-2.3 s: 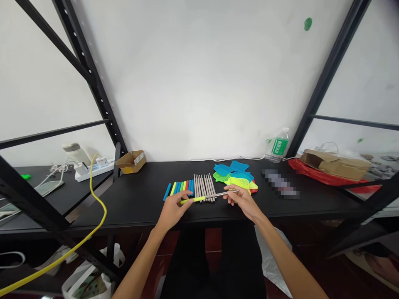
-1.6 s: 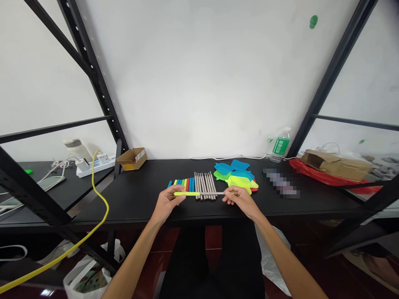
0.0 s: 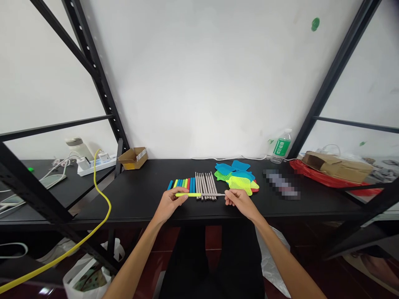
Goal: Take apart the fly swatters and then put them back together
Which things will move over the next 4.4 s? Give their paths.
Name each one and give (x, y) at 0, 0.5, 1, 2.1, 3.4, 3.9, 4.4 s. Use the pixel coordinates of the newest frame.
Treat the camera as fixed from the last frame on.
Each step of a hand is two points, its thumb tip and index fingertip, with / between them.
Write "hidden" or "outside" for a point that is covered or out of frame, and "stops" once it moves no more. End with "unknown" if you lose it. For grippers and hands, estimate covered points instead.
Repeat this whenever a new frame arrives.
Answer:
yellow swatter handle: (188, 195) (186, 196) (180, 190) stops
metal telescopic rod: (214, 195) (212, 196) (206, 184) stops
yellow mesh swatter head: (240, 184) (240, 184) (240, 185) (246, 176) (234, 190) (229, 185) (230, 185)
left hand: (188, 196)/(189, 193) (188, 195)/(190, 194) (180, 188)/(184, 187) stops
right hand: (226, 191)/(226, 202) (223, 197)/(223, 198) (249, 182)/(250, 189) (262, 176)/(265, 181) (240, 186)/(240, 184) (234, 192)/(237, 193) (233, 190)/(239, 196)

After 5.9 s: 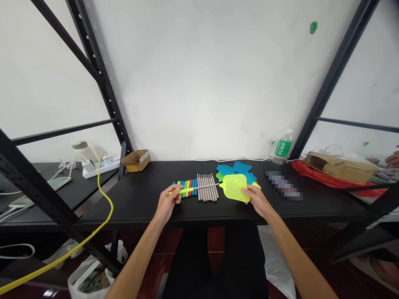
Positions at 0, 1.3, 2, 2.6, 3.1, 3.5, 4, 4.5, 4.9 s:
yellow swatter handle: (181, 191) (181, 192) (182, 193) (182, 192) (186, 193) (192, 197) (192, 193) (192, 197) (192, 203)
metal telescopic rod: (207, 186) (206, 188) (209, 195) (208, 190) (212, 186) (217, 196) (217, 194) (218, 195) (216, 199)
yellow mesh swatter head: (236, 187) (235, 187) (236, 192) (237, 189) (231, 188) (228, 203) (227, 199) (226, 197) (226, 201)
left hand: (181, 187)/(183, 188) (180, 188)/(183, 190) (180, 188)/(183, 189) (179, 189)/(183, 189) (185, 194)/(188, 191) (190, 199)/(193, 195) (189, 193)/(191, 192) (191, 195)/(192, 202) (203, 202)/(204, 201)
right hand: (241, 190)/(236, 188) (241, 189)/(236, 187) (241, 188)/(238, 190) (241, 189)/(242, 183) (236, 188)/(231, 185) (232, 192)/(228, 201) (229, 193)/(226, 195) (228, 196)/(226, 195) (228, 194)/(228, 201)

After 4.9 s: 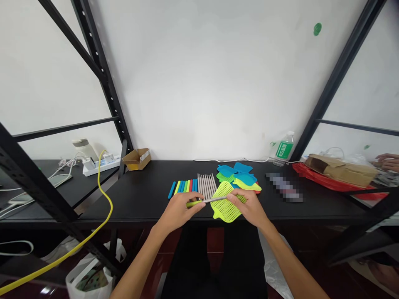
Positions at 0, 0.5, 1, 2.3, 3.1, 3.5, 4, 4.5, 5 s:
yellow swatter handle: (193, 203) (191, 210) (190, 207) (177, 200) stops
metal telescopic rod: (217, 199) (214, 205) (212, 201) (205, 196) stops
yellow mesh swatter head: (227, 202) (221, 210) (222, 200) (233, 191) (233, 192) (233, 191) stops
left hand: (204, 203)/(204, 201) (205, 208)/(204, 211) (201, 203)/(199, 208) (200, 197)/(199, 197) stops
right hand: (229, 195)/(229, 202) (222, 202)/(222, 212) (224, 198)/(221, 199) (237, 190)/(238, 176) (236, 190)/(237, 177) (236, 190)/(237, 177) (234, 191)/(236, 177) (236, 193)/(236, 177) (236, 194)/(236, 177)

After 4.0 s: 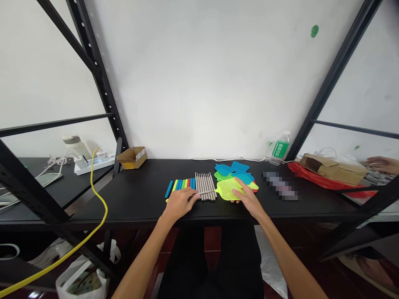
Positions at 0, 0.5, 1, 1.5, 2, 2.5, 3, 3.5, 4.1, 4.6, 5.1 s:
yellow swatter handle: (176, 198) (177, 198) (177, 199) (177, 199) (177, 199) (177, 197) (174, 193) (174, 193) (175, 193) (175, 194) (172, 190)
metal telescopic rod: (204, 193) (204, 194) (204, 192) (204, 193) (204, 193) (203, 191) (199, 188) (200, 189) (200, 190) (201, 189) (172, 170)
yellow mesh swatter head: (230, 189) (231, 189) (231, 187) (230, 188) (230, 188) (230, 185) (227, 181) (227, 184) (226, 185) (225, 184) (175, 142)
left hand: (199, 195)/(198, 195) (199, 196)/(198, 197) (199, 195)/(199, 196) (199, 195)/(198, 196) (199, 195)/(198, 196) (199, 194)/(197, 194) (195, 190)/(194, 190) (195, 191)/(194, 191) (196, 192)/(196, 191) (196, 192)/(197, 189) (178, 183)/(178, 170)
right hand: (233, 189)/(234, 176) (234, 192)/(235, 176) (235, 192)/(234, 176) (234, 193)/(231, 179) (232, 193)/(229, 180) (234, 189)/(234, 177) (242, 182)/(236, 179) (240, 185)/(237, 183) (238, 186)/(237, 184) (237, 186)/(235, 185) (234, 188)/(230, 186)

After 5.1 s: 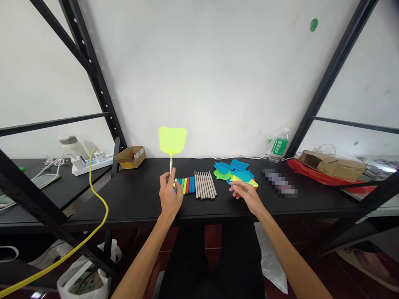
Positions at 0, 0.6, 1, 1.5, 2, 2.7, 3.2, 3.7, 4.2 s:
yellow swatter handle: (171, 189) (170, 185) (168, 188) (167, 199) (159, 200) (166, 200) (167, 199) (177, 188) (180, 196)
metal telescopic rod: (171, 169) (163, 167) (166, 172) (154, 182) (148, 181) (158, 183) (161, 184) (184, 174) (203, 188)
yellow mesh swatter head: (173, 140) (154, 141) (161, 142) (127, 153) (117, 156) (137, 156) (143, 155) (198, 151) (229, 178)
left hand: (177, 182)/(176, 169) (174, 180)/(168, 166) (171, 181)/(167, 170) (161, 169)/(160, 163) (135, 169)/(153, 167) (151, 171)/(165, 170) (155, 170)/(168, 176) (185, 181)/(188, 180) (193, 193)/(203, 187)

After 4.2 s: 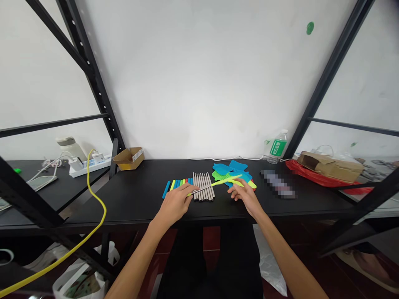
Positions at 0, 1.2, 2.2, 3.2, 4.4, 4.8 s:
yellow swatter handle: (178, 198) hidden hidden (153, 200) stops
metal telescopic rod: (201, 189) (156, 183) (162, 183) stops
yellow mesh swatter head: (227, 179) (163, 171) (169, 170) stops
blue swatter handle: (166, 189) (166, 189) (168, 188) (207, 201) (205, 204) (198, 191)
metal telescopic rod: (211, 184) (211, 184) (213, 186) (236, 175) (235, 187) (235, 194)
left hand: (191, 195)/(201, 188) (158, 190)/(156, 184) (164, 192)/(163, 195) (201, 198)/(205, 200) (198, 192)/(202, 201) (194, 192)/(196, 188)
right hand: (235, 184)/(231, 181) (234, 185)/(229, 183) (220, 201)/(217, 199) (239, 180)/(235, 185) (234, 184)/(235, 188) (239, 181)/(232, 188)

